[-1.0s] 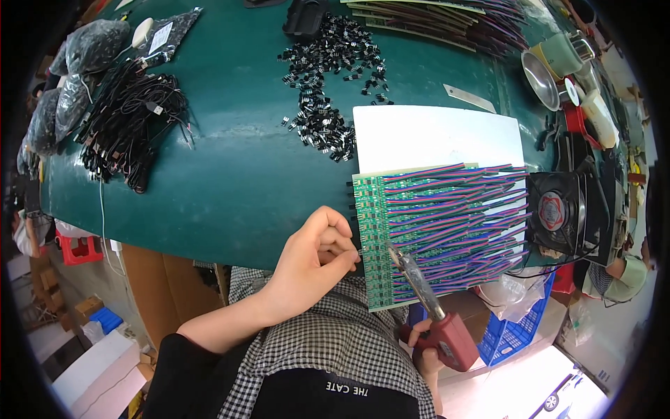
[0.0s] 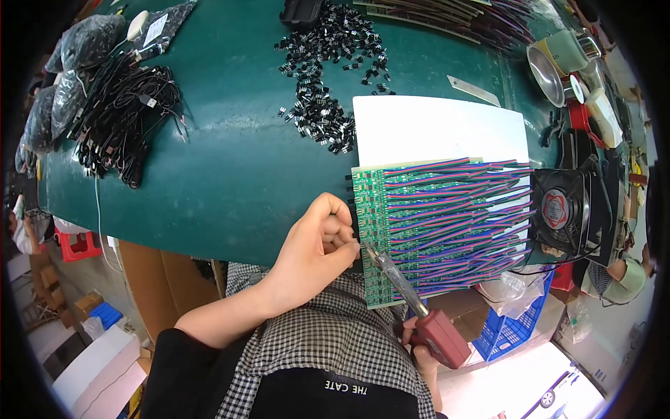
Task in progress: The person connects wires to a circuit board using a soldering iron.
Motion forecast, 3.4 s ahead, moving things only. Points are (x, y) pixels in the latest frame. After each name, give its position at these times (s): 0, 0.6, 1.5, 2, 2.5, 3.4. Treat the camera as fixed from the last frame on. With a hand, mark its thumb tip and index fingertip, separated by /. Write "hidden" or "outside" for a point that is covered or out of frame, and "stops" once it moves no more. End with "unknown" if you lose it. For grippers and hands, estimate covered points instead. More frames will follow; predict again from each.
soldering iron gun with red handle: (429, 324) (428, 324) (428, 326) (433, 326) (426, 325) (452, 321)
right hand: (403, 341)/(407, 325) (404, 341)/(406, 325) (400, 344)/(410, 324) (399, 336)/(408, 332) (398, 351)/(413, 321) (432, 349)/(430, 316)

